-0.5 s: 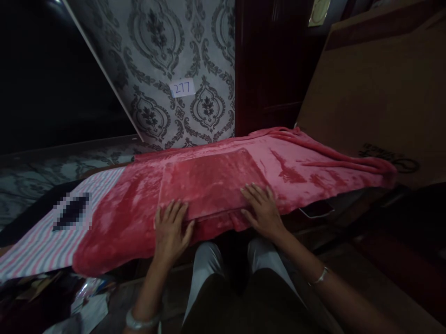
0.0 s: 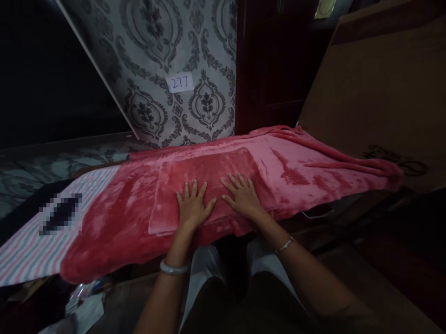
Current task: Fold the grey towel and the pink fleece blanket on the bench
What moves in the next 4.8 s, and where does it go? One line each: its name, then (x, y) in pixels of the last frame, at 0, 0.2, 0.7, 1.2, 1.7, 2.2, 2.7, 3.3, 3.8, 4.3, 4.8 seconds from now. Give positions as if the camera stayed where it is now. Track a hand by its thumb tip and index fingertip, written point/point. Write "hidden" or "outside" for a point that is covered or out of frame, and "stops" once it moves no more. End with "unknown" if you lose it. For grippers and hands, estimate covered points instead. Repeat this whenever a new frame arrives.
right hand: (222, 195)/(222, 180) (222, 196)/(222, 182) (222, 196)/(222, 182) (221, 187)/(220, 174) (212, 175)/(215, 163) (212, 176)/(215, 165) (228, 172)/(230, 159) (235, 181)/(236, 168) (234, 180)/(236, 168) (251, 202)/(247, 186) (263, 206)/(251, 188)

